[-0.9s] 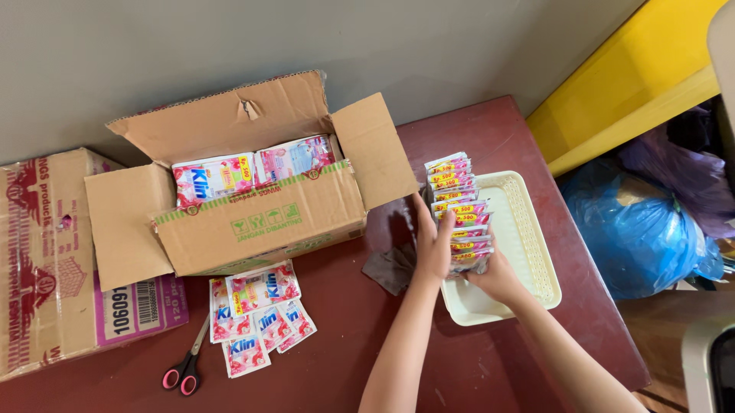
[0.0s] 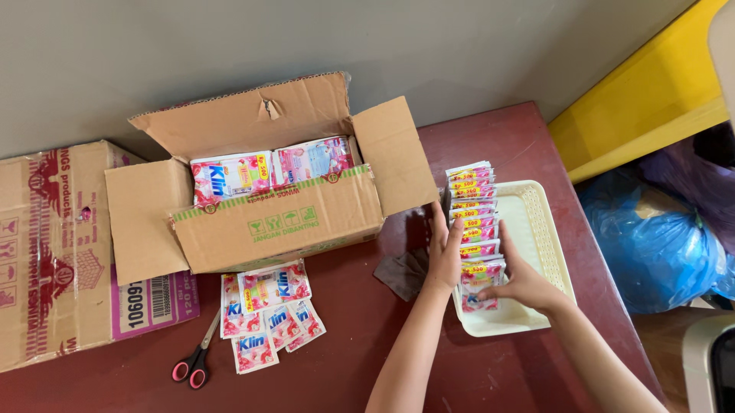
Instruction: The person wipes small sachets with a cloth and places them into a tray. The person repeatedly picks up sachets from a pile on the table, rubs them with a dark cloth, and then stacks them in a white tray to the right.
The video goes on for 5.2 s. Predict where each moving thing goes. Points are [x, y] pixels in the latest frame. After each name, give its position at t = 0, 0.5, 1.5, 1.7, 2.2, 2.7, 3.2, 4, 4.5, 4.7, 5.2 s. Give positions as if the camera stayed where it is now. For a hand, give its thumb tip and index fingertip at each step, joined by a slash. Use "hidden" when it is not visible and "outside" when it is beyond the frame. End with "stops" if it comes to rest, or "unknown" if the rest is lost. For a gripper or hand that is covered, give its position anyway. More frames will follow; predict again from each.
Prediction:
stack of pink sachets: [474, 233] [479, 252] stops
dark cloth: [401, 274] [395, 274] [407, 269] [405, 266] [378, 270] [366, 291] [372, 295] [377, 284] [391, 293] [383, 300] [382, 309]
pink Klin sachet: [274, 286] [274, 286] [274, 286] [274, 286] [301, 301] [287, 310] [292, 310] [288, 316] [337, 338] [344, 329] [340, 331]
pink Klin sachet: [281, 325] [281, 325] [317, 321] [338, 312] [315, 310] [299, 310] [296, 304] [281, 306] stops
pink Klin sachet: [305, 324] [305, 324] hidden hidden [350, 317] [342, 321] [342, 319] [324, 313] [326, 307] stops
left hand: [459, 220]/[434, 197] [424, 272]/[407, 244] [394, 334]/[349, 304] [408, 344]/[374, 306] [367, 331]/[339, 308] [328, 333]/[313, 326] [331, 330]/[310, 320] [366, 333]/[348, 309] [386, 335]/[370, 311] [376, 337]/[343, 307] [378, 338]/[345, 306]
right hand: [480, 295]/[501, 220] [438, 295]/[432, 256] [410, 296]/[395, 270] [409, 283]/[398, 260] [384, 301]/[359, 283] [356, 324]/[346, 289] [359, 319]/[353, 293] [378, 309]/[361, 290] [393, 314]/[382, 290] [385, 330]/[369, 306] [388, 340]/[367, 318]

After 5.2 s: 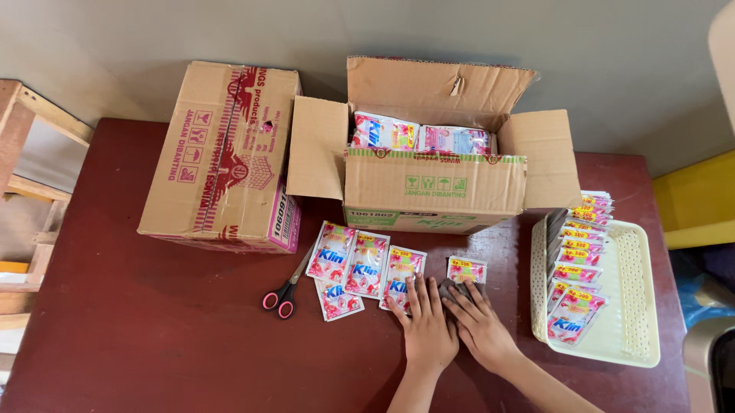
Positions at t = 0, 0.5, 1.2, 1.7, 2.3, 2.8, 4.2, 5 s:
dark cloth: [456, 295] [456, 287] [460, 292] [460, 297] [461, 290] [459, 292] [481, 264] [456, 288]
pink Klin sachet: [465, 286] [469, 287] [475, 293] [476, 295] [478, 293] [480, 298] [491, 318] [491, 301]
right hand: [460, 324]/[446, 297] [458, 314]/[444, 286] [458, 320]/[446, 291] [458, 326]/[446, 296] [460, 318]/[448, 291] [461, 321]/[449, 292] [471, 286]/[466, 260] [454, 316]/[447, 287]

